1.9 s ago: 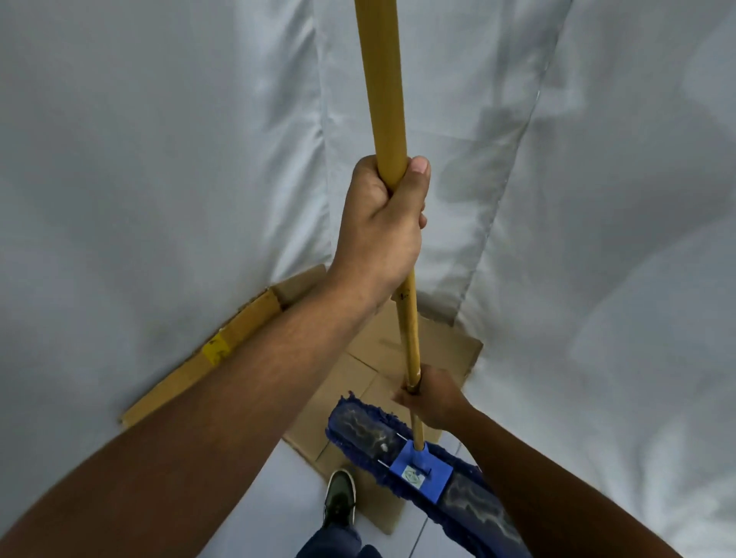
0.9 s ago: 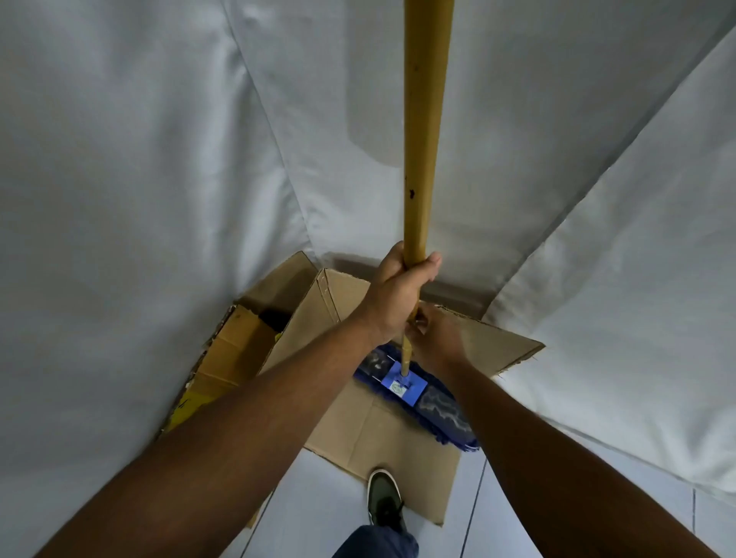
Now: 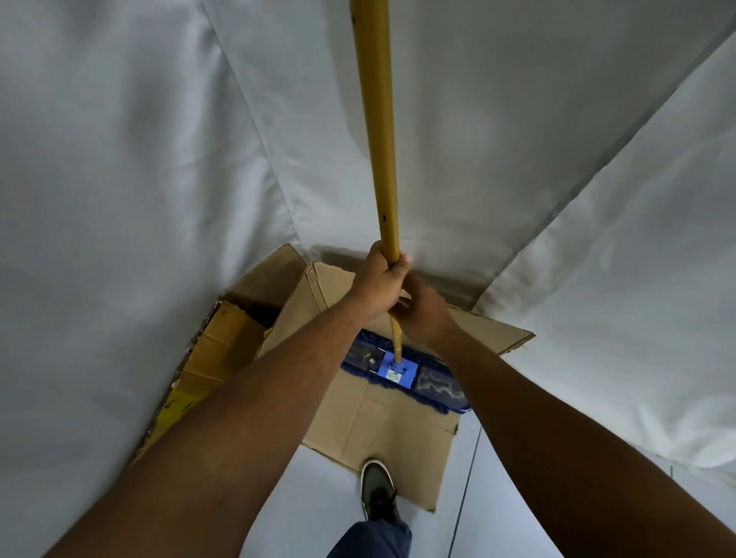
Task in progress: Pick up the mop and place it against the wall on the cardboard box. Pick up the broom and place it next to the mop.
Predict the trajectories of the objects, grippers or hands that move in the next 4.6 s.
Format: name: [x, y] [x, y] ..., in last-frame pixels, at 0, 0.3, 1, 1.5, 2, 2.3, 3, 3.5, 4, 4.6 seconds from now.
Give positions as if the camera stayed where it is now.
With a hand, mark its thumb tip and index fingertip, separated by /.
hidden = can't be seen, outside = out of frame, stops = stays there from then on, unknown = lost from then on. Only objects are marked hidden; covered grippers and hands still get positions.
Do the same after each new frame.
blue flat mop with yellow handle: [391, 247] [406, 235] [421, 231] stops
left hand: [409, 251]/[402, 252] [413, 234]/[406, 230] [389, 220]/[374, 159] outside unknown
right hand: [386, 297]/[389, 273] [402, 280]/[406, 249] [439, 254]/[465, 207] outside unknown

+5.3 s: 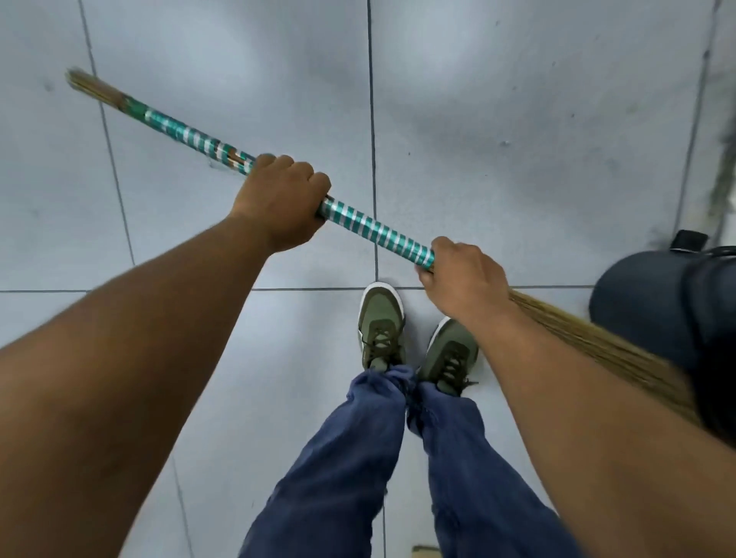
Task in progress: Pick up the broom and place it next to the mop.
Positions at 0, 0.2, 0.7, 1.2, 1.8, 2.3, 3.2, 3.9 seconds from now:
straw broom with green striped handle: [428, 259] [447, 257] hidden hidden hidden hidden outside outside
left hand: [318, 204]/[303, 195] [254, 128]/[224, 104] unknown
right hand: [417, 267]/[435, 260] [428, 264]/[464, 264] unknown

